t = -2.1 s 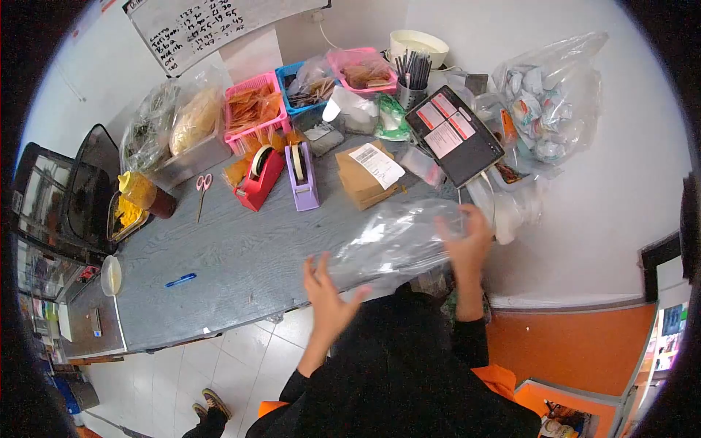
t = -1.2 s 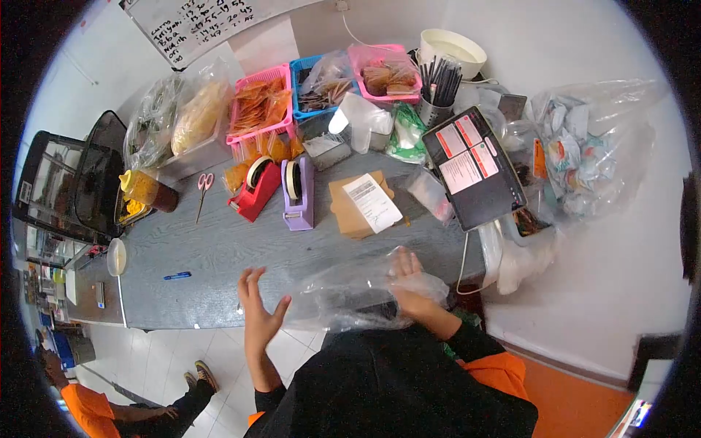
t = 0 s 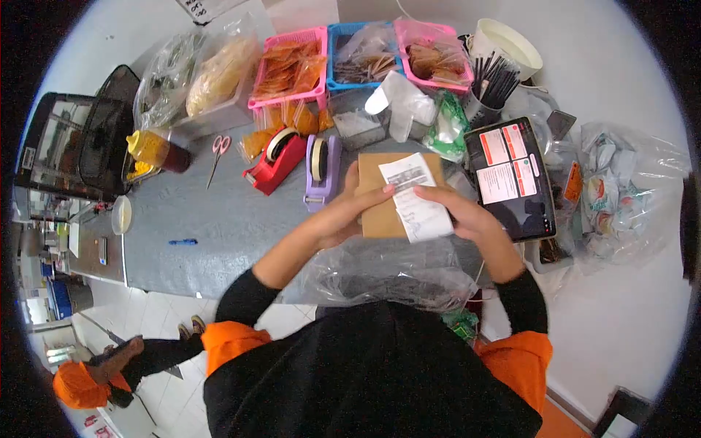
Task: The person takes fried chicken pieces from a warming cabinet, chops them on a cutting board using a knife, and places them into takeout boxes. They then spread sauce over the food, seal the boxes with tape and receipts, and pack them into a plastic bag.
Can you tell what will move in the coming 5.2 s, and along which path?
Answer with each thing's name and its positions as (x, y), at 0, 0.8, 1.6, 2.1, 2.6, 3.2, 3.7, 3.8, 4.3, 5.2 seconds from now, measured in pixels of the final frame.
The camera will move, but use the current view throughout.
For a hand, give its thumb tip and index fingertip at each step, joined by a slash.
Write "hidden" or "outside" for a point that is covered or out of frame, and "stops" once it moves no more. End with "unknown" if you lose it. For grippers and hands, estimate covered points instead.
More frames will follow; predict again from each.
clear plastic bag: (389, 274) (369, 226) (429, 299) (404, 278) (342, 293) (327, 266) (346, 273) (342, 274) (334, 280) (318, 239)
brown takeout box with receipt: (401, 195) (377, 253) (398, 290) (403, 297) (367, 261) (344, 267) (339, 253) (337, 253) (324, 256) (337, 258)
thin white zip tie: hidden hidden hidden hidden hidden hidden hidden hidden (312, 215) (310, 270)
left hand: (386, 192)/(376, 180) (347, 254)/(319, 214) (305, 336)/(327, 329) (436, 279)/(444, 260) (363, 273)/(347, 240) (310, 278)/(304, 242) (330, 268)/(323, 250) (326, 267)/(320, 251) (316, 281)/(308, 273) (302, 271)/(286, 263)
right hand: (416, 192)/(401, 195) (390, 258)/(398, 223) (542, 197)/(542, 170) (387, 261)/(389, 223) (397, 330)/(363, 293) (364, 284)/(352, 249) (346, 118)/(355, 119) (346, 125)/(353, 123) (331, 204)/(324, 201) (333, 275)/(319, 268)

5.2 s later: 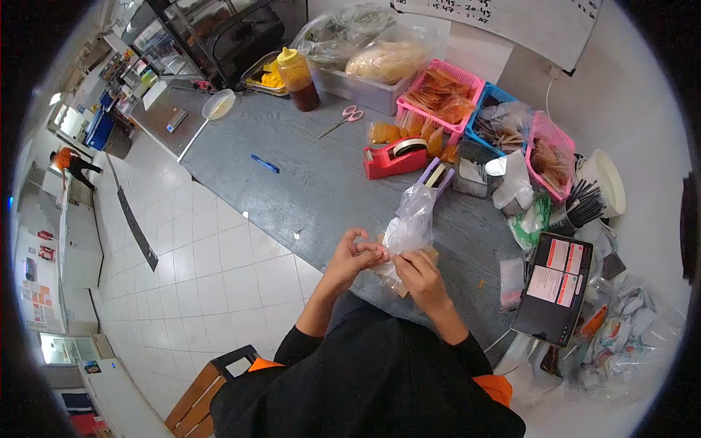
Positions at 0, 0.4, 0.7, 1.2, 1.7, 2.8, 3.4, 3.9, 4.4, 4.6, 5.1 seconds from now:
clear plastic bag: (409, 235) (406, 236) (407, 236) (403, 236) (401, 235) (401, 239) (405, 247) (404, 248) (398, 243) (401, 278) (337, 424)
brown takeout box with receipt: (410, 264) (410, 264) (410, 264) (410, 264) (410, 264) (410, 264) (410, 264) (401, 262) (400, 255) (396, 274) (340, 415)
left hand: (378, 251)/(368, 237) (379, 255)/(368, 242) (375, 252)/(364, 242) (372, 252)/(360, 242) (373, 253)/(360, 243) (384, 279)/(387, 274) (369, 154)/(370, 160) (380, 153)/(387, 127) (357, 154)/(353, 130) (352, 143)/(336, 111) (524, 258)/(538, 224)
right hand: (401, 270)/(396, 257) (399, 270)/(394, 258) (398, 272)/(394, 258) (397, 270)/(393, 258) (397, 270)/(392, 257) (399, 269)/(408, 264) (415, 281)/(452, 272) (380, 281)/(412, 280) (383, 250)/(424, 249) (390, 278)/(411, 279) (341, 437)/outside

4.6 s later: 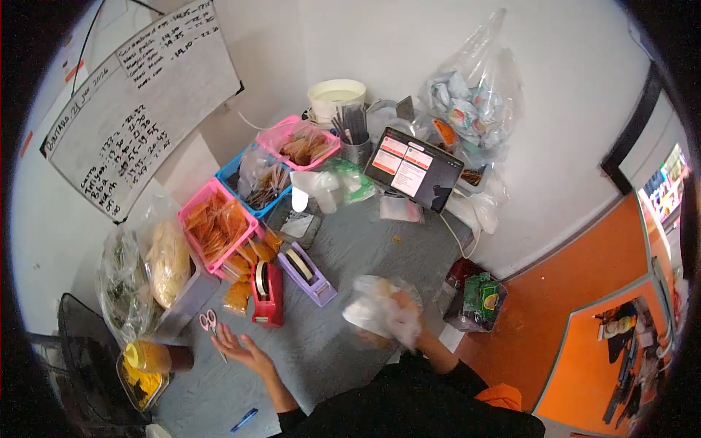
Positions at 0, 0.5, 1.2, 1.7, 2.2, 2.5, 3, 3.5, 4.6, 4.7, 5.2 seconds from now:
clear plastic bag: (383, 311) (518, 357) (560, 410) (594, 392) (607, 392) stops
brown takeout box with receipt: (378, 315) (509, 357) (560, 411) (587, 392) (599, 395) stops
long white paper receipt: hidden hidden hidden hidden hidden hidden (625, 409) outside (595, 416) (591, 415) (583, 397)
left hand: (250, 331)/(213, 336) (383, 196)/(358, 176) (413, 294)/(393, 277) (509, 357)/(505, 342) (556, 377)/(553, 377) (554, 365)/(554, 360) (595, 420)/(614, 399) outside/(600, 437) (629, 370)/(631, 364) (616, 396)/(623, 384) (564, 404)/(571, 382)
right hand: (383, 321)/(386, 303) (531, 351)/(534, 342) (530, 298)/(536, 294) (573, 340)/(579, 334) (619, 396)/(628, 383) unknown

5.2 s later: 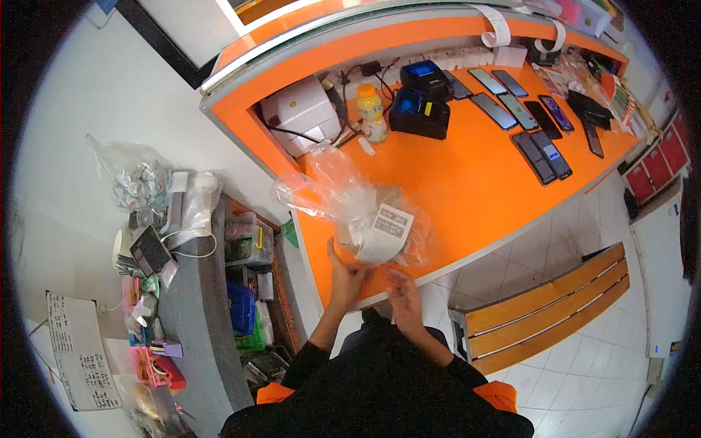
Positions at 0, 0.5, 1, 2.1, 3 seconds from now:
clear plastic bag: (359, 214) (360, 210) (187, 302) (338, 194) (361, 189)
brown takeout box with receipt: (372, 224) (377, 226) (211, 307) (355, 214) (377, 209)
long white paper receipt: (384, 234) (392, 232) (240, 308) (362, 227) (365, 235)
blue pen: outside outside outside (220, 273) (321, 239)
left hand: (367, 266)/(340, 243) (365, 264)/(342, 234) (225, 373)/(214, 371) (202, 271)/(223, 261) (356, 232)/(348, 228)
right hand: (390, 289)/(391, 274) (396, 269)/(434, 217) (213, 338)/(208, 301) (357, 255)/(396, 223) (361, 256)/(394, 226)

